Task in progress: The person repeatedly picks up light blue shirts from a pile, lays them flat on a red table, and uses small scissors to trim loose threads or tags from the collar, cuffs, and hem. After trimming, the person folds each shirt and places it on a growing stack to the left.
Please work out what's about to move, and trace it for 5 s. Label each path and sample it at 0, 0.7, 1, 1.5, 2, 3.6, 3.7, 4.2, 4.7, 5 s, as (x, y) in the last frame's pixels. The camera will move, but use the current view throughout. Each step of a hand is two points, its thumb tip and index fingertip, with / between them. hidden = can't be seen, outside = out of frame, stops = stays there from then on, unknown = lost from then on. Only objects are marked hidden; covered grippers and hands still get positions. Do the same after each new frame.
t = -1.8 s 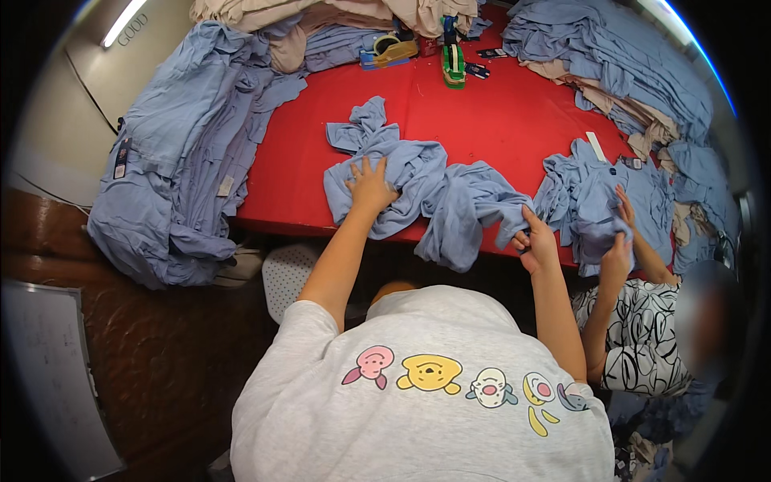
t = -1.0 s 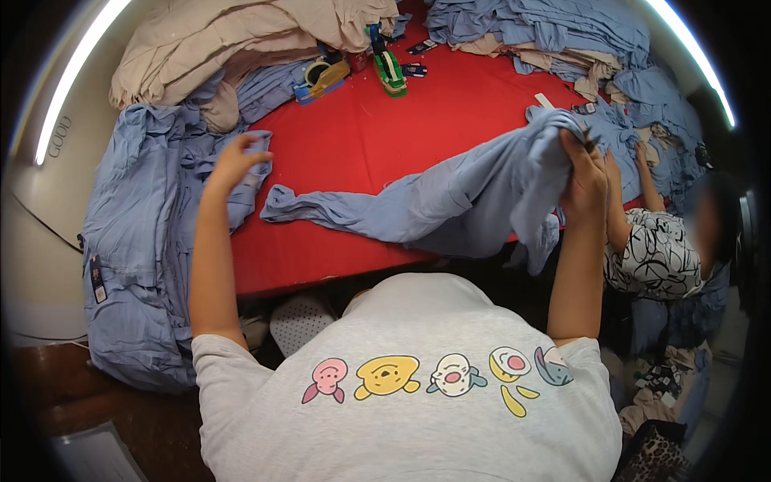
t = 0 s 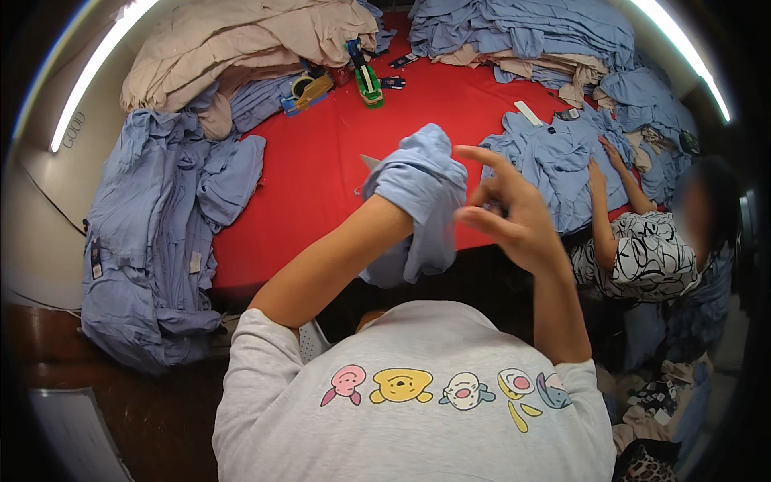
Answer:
light blue shirt: (422, 205) (408, 213) (426, 229) (464, 241) (498, 270) (378, 301) (420, 289) (413, 304) (358, 189) (355, 199)
small black thread scissors: hidden hidden (547, 247) hidden hidden hidden hidden hidden (494, 101) (466, 153)
left hand: (450, 194)/(443, 186) (448, 194)/(449, 184) (379, 174)/(387, 174) (460, 216)/(470, 208) (436, 277)/(439, 263) (358, 296)/(358, 300) (349, 279)/(354, 283) (336, 345)/(330, 339) (233, 160)/(225, 143) (269, 209)/(263, 204)
right hand: (469, 204)/(469, 175) (444, 170)/(447, 170) (529, 257)/(529, 254) (483, 221)/(480, 204) (553, 247)/(562, 226) (483, 325)/(486, 323) (483, 298)/(485, 298) (491, 300)/(492, 299) (472, 109)/(477, 97) (453, 156)/(461, 151)

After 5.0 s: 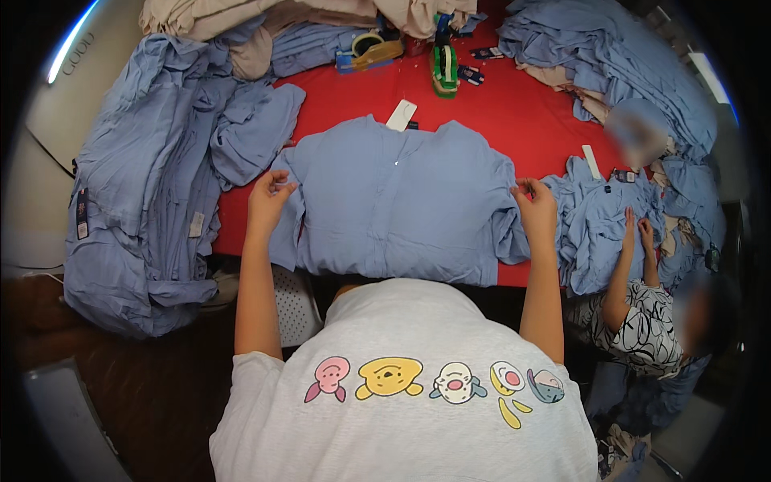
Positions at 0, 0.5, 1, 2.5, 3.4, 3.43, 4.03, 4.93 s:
small black thread scissors: (529, 190) hidden hidden (442, 207) (407, 159) (406, 160) (475, 143) (413, 164)
left hand: (292, 185)/(286, 175) (313, 238)/(304, 242) (296, 223)/(291, 218) (408, 260)/(423, 238) (392, 157)/(398, 150) (392, 158)/(398, 150) (405, 161)/(401, 154) (400, 156)/(399, 152)
right hand: (516, 190)/(524, 186) (470, 249)/(479, 248) (441, 241)/(451, 235) (452, 207)/(440, 186) (406, 164)/(409, 159) (405, 164)/(409, 160) (463, 140)/(471, 136) (408, 167)/(416, 169)

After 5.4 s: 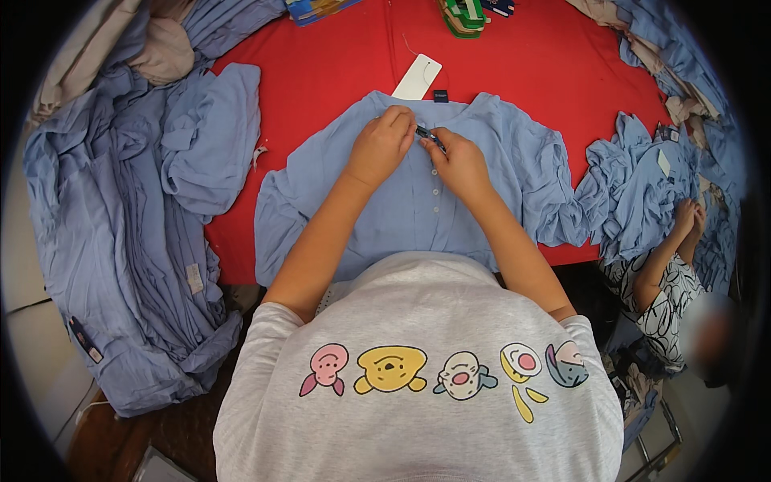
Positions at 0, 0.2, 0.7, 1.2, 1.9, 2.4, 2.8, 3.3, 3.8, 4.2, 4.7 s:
light blue shirt: (412, 187) (412, 187) (411, 188) (410, 193) (409, 201) (418, 196) (435, 186) (461, 192) (446, 190) (452, 188) (445, 195)
small black thread scissors: (430, 137) (429, 135) (454, 114) (423, 119) (433, 144) (578, 142) (556, 166) (525, 197) (493, 227) (511, 231) (500, 197)
left hand: (412, 128)/(410, 122) (412, 127)/(410, 123) (346, 83)/(340, 67) (420, 166)/(412, 145) (392, 148)/(405, 144) (410, 158)/(413, 143) (438, 202)/(435, 162) (431, 202)/(426, 156) (450, 137)/(443, 123) (434, 118)/(425, 108) (488, 199)/(482, 163)
right hand: (425, 141)/(432, 137) (424, 141)/(432, 139) (449, 120)/(449, 122) (419, 138)/(431, 131) (430, 156)/(430, 139) (572, 145)/(576, 139) (545, 198)/(558, 198) (640, 152)/(646, 145) (506, 222)/(492, 203) (523, 228)/(509, 209) (510, 200)/(499, 177)

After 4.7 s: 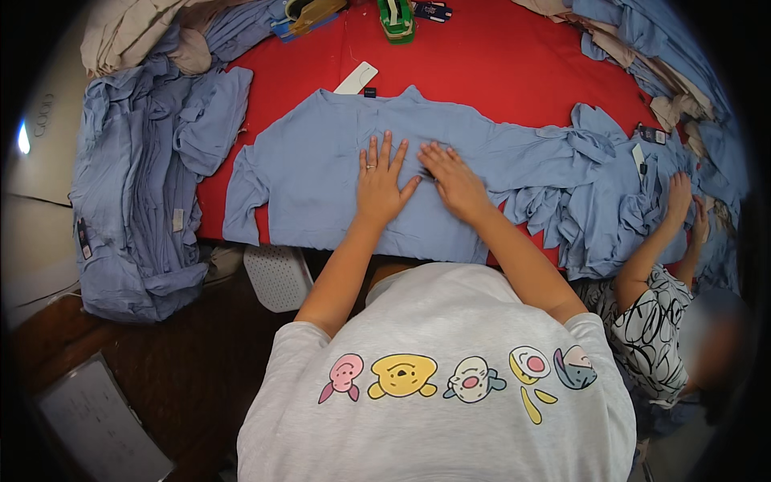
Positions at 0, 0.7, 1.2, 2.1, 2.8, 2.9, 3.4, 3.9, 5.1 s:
light blue shirt: (379, 175) (392, 183) (366, 195) (344, 179) (357, 180) (358, 180) (351, 178) (340, 180) (313, 179)
small black thread scissors: (428, 175) (544, 126) hidden hidden (451, 169) (459, 167) (430, 170) (399, 175) (388, 182)
left hand: (418, 178)/(406, 141) (415, 184)/(402, 145) (388, 176)/(389, 155) (311, 186)/(300, 181) (266, 202)/(271, 214) (266, 206)/(273, 219) (276, 223)/(274, 228) (306, 229)/(301, 218) (328, 199)/(334, 198)
right hand: (441, 179)/(423, 154) (550, 128)/(546, 108) (491, 159)/(494, 136) (424, 195)/(411, 162) (440, 169)/(441, 148) (447, 164)/(453, 143) (412, 167)/(403, 139) (385, 176)/(384, 173) (353, 188)/(366, 175)

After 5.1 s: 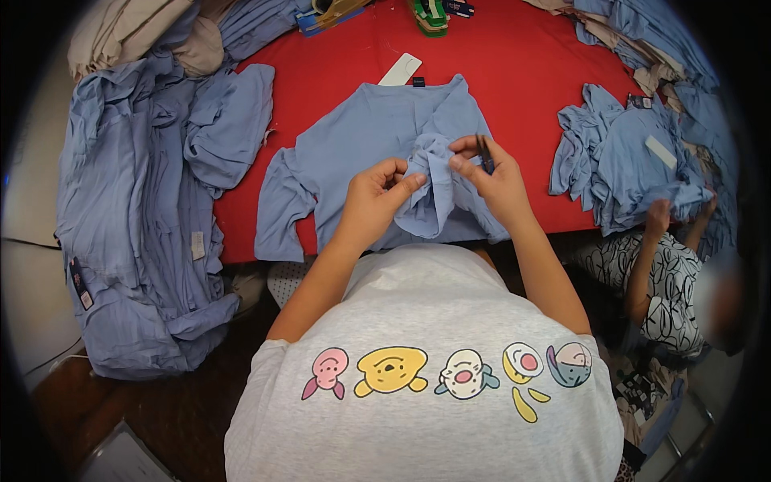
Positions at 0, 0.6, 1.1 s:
small black thread scissors: (484, 153) (469, 150) (461, 140)
left hand: (419, 178)/(420, 179) (402, 182)/(397, 170) (429, 202)/(428, 184)
right hand: (452, 162)/(454, 151) (451, 157)/(434, 152) (442, 144)/(427, 139)

